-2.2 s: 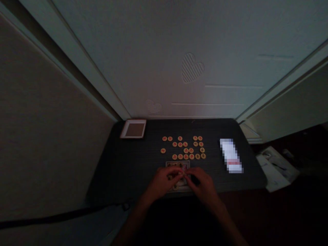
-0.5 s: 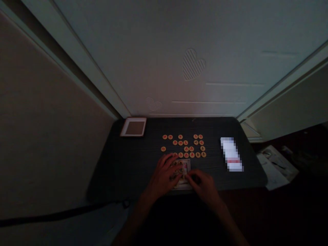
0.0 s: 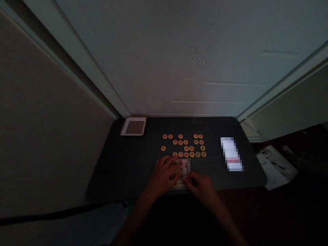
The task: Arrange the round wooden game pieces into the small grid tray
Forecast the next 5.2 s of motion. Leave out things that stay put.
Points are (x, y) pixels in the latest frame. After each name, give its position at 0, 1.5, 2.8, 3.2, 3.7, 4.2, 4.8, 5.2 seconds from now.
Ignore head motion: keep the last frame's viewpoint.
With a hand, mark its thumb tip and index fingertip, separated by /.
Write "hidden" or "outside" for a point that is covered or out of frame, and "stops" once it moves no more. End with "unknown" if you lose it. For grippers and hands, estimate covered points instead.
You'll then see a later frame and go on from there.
left hand: (179, 174)/(183, 166) (175, 187)/(177, 178) (178, 192)/(180, 182) (174, 180)/(178, 177) (168, 172)/(171, 170) (168, 171)/(171, 169) (168, 171)/(172, 169) (172, 173)/(176, 168)
right hand: (186, 180)/(186, 182) (184, 183)/(184, 183) (184, 184)/(182, 183) (187, 177)/(183, 176) (187, 176)/(182, 172) (187, 175)/(181, 170) (189, 174)/(181, 165) (191, 176)/(179, 164)

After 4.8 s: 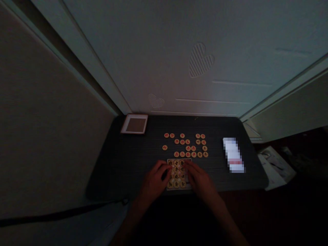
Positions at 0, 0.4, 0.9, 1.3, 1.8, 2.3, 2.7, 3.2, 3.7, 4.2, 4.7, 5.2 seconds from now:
left hand: (170, 171)/(173, 168) (173, 173)/(178, 167) (172, 173)/(177, 167) (172, 173)/(177, 168) (172, 173)/(177, 169) (169, 171)/(170, 163) (168, 171)/(171, 164) (168, 169)/(169, 162) stops
right hand: (190, 175)/(182, 165) (192, 176)/(181, 164) (189, 175)/(182, 167) (187, 175)/(183, 172) (186, 176)/(182, 172) (193, 171)/(191, 170) (192, 172)/(190, 172) (198, 167)/(196, 166) (203, 153)/(200, 147) (200, 148)/(196, 144) (197, 146)/(196, 145) (197, 146)/(196, 145)

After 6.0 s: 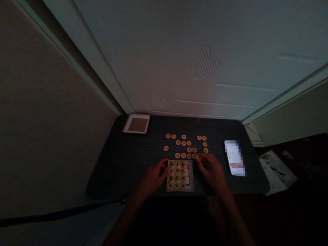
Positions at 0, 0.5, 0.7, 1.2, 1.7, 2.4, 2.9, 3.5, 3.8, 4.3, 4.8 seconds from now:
round wooden game piece: (198, 159) (192, 169) (188, 170) (187, 172) (187, 172) (186, 172) (185, 174) (186, 186) (186, 184) (188, 175) (192, 178)
left hand: (168, 168)/(170, 161) (173, 168)/(174, 164) (181, 171)/(183, 167) (186, 173)/(187, 171) (185, 171)/(186, 169) (185, 173)/(186, 170) (182, 174)/(185, 172) (185, 189)/(186, 180) (186, 187)/(186, 177) (188, 180)/(189, 170) (192, 178)/(191, 172)
right hand: (199, 162)/(198, 155) (192, 172)/(190, 165) (188, 175)/(187, 168) (189, 175)/(185, 172) (187, 178)/(185, 169) (186, 177)/(185, 170) (186, 179)/(184, 173) (187, 189)/(185, 181) (189, 187)/(187, 178) (193, 176)/(189, 171) (194, 177)/(190, 171)

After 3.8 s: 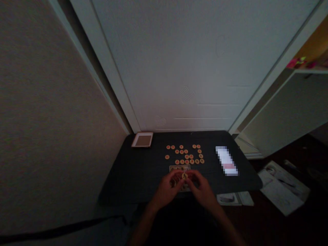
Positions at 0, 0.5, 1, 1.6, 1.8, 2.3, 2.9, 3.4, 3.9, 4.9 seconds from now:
round wooden game piece: (184, 176) (186, 171) (188, 171) (190, 172) (195, 168) (191, 166) (188, 169) stops
left hand: (185, 180)/(185, 174) (186, 176)/(187, 169) (189, 172)/(188, 169) (182, 174)/(183, 171) (169, 171)/(169, 166) (171, 175)/(172, 168) stops
right hand: (187, 179)/(185, 174) (190, 171)/(187, 170) (190, 171)/(188, 169) (190, 174)/(188, 171) (194, 168)/(194, 167) (193, 166)/(191, 163) (188, 169)/(186, 166) (188, 170)/(186, 168) (188, 168)/(187, 168) (190, 168)/(187, 171)

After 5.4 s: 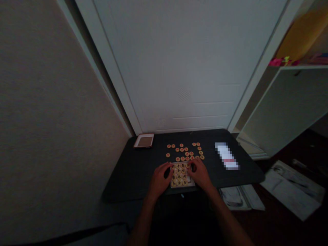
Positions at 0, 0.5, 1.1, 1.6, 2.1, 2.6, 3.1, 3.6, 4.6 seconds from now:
round wooden game piece: (201, 152) (201, 152) (201, 152) (201, 152) (204, 153) (206, 155) (203, 156) (194, 163) (183, 169)
left hand: (172, 171)/(173, 165) (172, 171)/(173, 165) (172, 171)/(173, 165) (172, 171)/(173, 165) (172, 171)/(173, 165) (172, 171)/(173, 165) (172, 171)/(173, 165) (173, 170)/(173, 165) (183, 171)/(183, 172)
right hand: (190, 169)/(189, 166) (189, 168)/(188, 166) (209, 157)/(203, 152) (204, 160)/(199, 154) (207, 158)/(202, 153) (207, 157)/(206, 155) (203, 159)/(203, 152) (193, 167)/(192, 161) (185, 175)/(183, 169)

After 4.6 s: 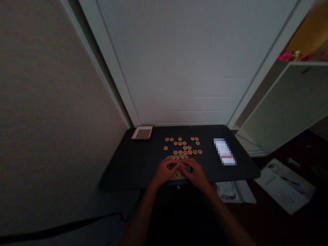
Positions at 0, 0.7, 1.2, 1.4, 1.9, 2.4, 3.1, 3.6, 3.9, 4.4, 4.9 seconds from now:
round wooden game piece: (180, 163) (181, 165) (180, 164) (183, 162) (185, 162) stops
left hand: (179, 165)/(180, 165) (180, 166)/(180, 166) (178, 164)/(180, 165) (178, 164)/(180, 164) (175, 162)/(177, 158) (174, 163)/(178, 160) (175, 163)/(178, 161) (171, 160)/(175, 158) (169, 164)/(172, 159) (169, 164)/(173, 161) (169, 164)/(172, 162)
right hand: (181, 168)/(179, 163) (180, 170)/(179, 163) (181, 169)/(179, 163) (185, 165)/(183, 160) (186, 162)/(185, 161) (187, 162)/(187, 161) (188, 168)/(186, 159) (190, 163)/(189, 159) (202, 153)/(201, 150) (201, 155)/(199, 152) (200, 155)/(199, 151)

